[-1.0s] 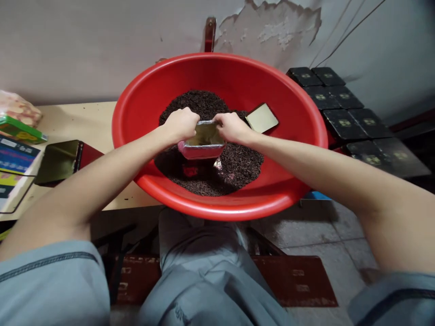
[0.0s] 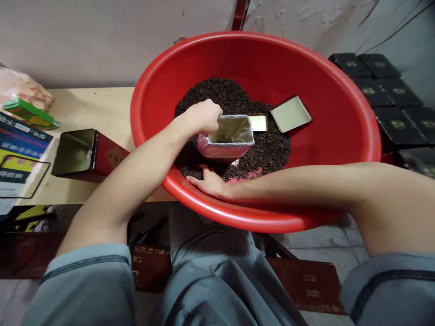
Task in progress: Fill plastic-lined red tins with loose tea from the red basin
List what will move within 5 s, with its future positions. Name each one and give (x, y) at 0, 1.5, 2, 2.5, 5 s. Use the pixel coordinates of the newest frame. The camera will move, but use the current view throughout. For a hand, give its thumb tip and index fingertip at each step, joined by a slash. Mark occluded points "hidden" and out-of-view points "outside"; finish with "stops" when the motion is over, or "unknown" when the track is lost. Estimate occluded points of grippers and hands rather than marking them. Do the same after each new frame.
left hand: (212, 128)/(219, 122) (202, 99)/(197, 115) (198, 104)/(194, 115) (199, 108)/(196, 118) unknown
right hand: (184, 177)/(196, 166) (213, 126)/(206, 115) (229, 113)/(227, 114) (249, 147)/(269, 130) (243, 102)/(233, 103)

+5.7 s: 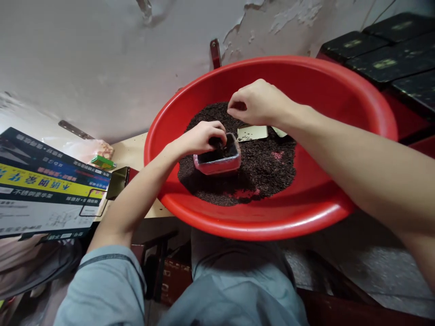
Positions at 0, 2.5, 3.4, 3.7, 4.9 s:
left hand: (214, 146)/(225, 146) (196, 166)/(201, 155) (218, 154)/(234, 144) (220, 153)/(233, 146) (235, 151)/(235, 145)
right hand: (225, 112)/(228, 114) (222, 127)/(221, 125) (229, 120)/(227, 118) stops

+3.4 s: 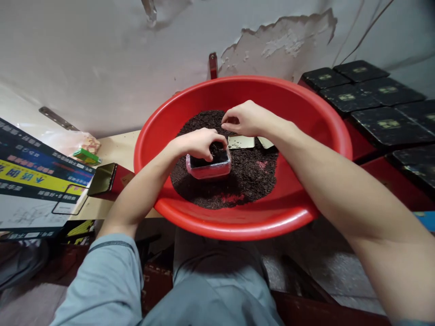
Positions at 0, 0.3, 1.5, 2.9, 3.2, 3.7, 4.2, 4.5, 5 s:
left hand: (208, 158)/(224, 150) (210, 157)/(223, 152) (224, 157)/(225, 151) (195, 125)/(205, 123) (195, 129)/(205, 126) (197, 132)/(205, 128) (197, 135)/(206, 129) (195, 138)/(205, 131) (195, 138)/(203, 132)
right hand: (221, 127)/(220, 125) (219, 128)/(218, 126) (222, 128)/(220, 127) (176, 189)/(175, 183) (175, 191)/(175, 190) (179, 195)/(182, 198) (195, 173)/(202, 182) (198, 150)/(202, 151) (203, 146)/(199, 148)

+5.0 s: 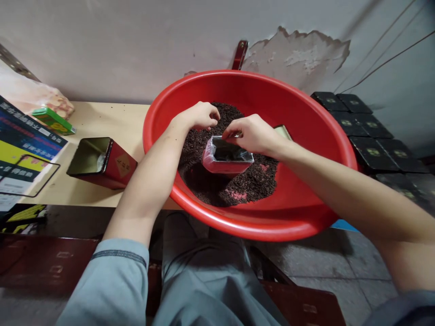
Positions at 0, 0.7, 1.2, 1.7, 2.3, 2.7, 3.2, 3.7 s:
right hand: (226, 138)/(220, 140) (201, 201)/(187, 190) (193, 194)/(188, 191) (203, 191)/(205, 190) (214, 139)/(213, 141) (218, 145)/(216, 144) (239, 189)/(247, 161) (237, 170)/(238, 162)

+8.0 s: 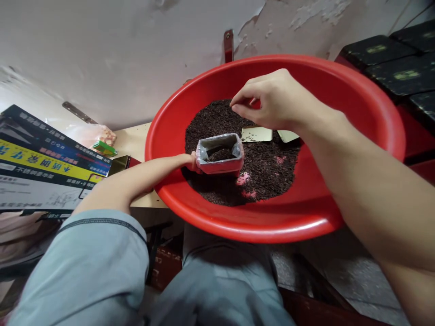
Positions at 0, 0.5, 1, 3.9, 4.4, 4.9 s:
right hand: (228, 111)/(226, 112) (233, 109)/(228, 112) (234, 109)/(228, 112) (237, 114)/(231, 112) stops

